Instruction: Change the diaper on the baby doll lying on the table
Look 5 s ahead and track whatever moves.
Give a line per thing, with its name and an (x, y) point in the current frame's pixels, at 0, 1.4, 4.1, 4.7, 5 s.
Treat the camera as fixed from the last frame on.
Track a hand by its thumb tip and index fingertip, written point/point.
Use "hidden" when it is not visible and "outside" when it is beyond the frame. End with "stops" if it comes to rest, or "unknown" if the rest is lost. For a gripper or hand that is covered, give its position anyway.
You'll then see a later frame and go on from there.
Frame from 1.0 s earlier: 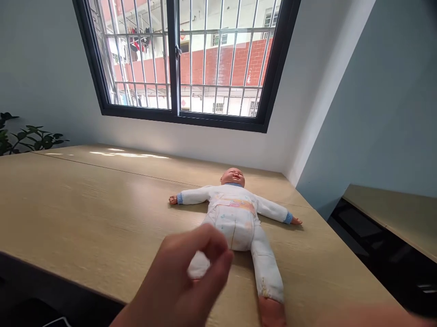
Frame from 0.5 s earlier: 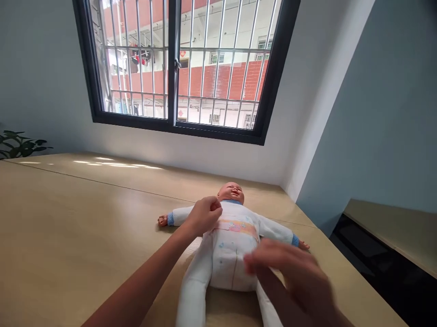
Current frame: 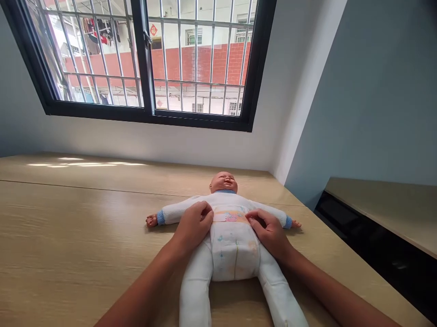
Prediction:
white printed diaper: (234, 245) (231, 247) (245, 258) (235, 246) (235, 247)
left hand: (213, 211)/(213, 217) (260, 240)/(258, 246) (229, 246)/(229, 251) (226, 223)/(215, 219) (229, 222)/(216, 221)
right hand: (252, 218)/(247, 221) (259, 222)/(266, 226) unknown

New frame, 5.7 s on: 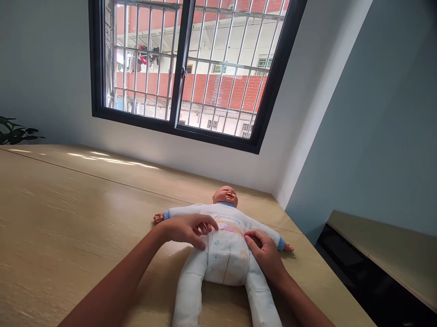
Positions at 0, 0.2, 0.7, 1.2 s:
left hand: (208, 248)/(218, 232) (209, 244)/(220, 235) (223, 229)/(212, 229) (184, 217)/(186, 217)
right hand: (246, 235)/(243, 239) (246, 235)/(244, 239) (243, 234)/(244, 240) (250, 231)/(252, 240)

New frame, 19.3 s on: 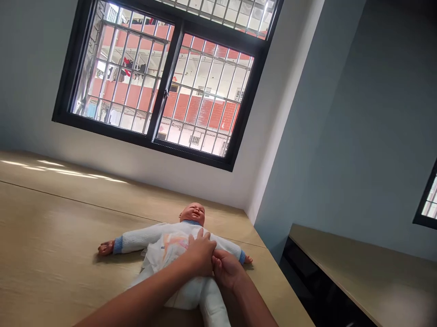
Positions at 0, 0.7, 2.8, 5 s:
white printed diaper: (174, 265) (180, 273) (178, 275) (180, 270)
left hand: (211, 267)/(213, 254) (206, 271)/(215, 247) (175, 250)/(182, 245) (171, 238)/(164, 243)

